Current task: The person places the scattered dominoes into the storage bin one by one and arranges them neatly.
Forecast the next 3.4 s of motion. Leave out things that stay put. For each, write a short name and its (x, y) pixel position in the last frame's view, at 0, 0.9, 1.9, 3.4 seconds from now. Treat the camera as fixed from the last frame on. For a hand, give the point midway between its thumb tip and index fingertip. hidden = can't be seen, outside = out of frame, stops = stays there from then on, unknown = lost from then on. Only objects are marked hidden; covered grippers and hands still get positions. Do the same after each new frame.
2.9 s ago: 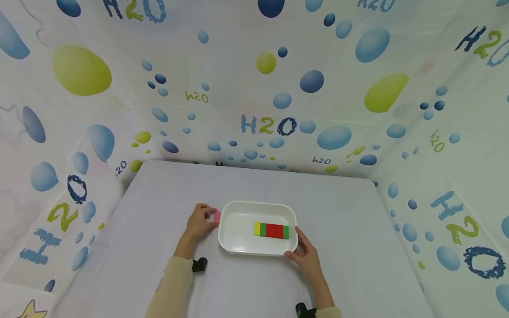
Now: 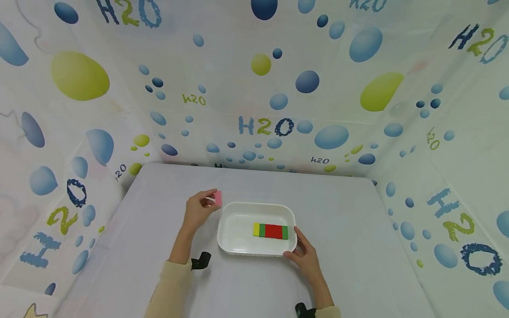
pink domino: (219, 199) (241, 210) (248, 223) (250, 229)
left hand: (212, 198) (235, 209) (242, 223) (245, 229)

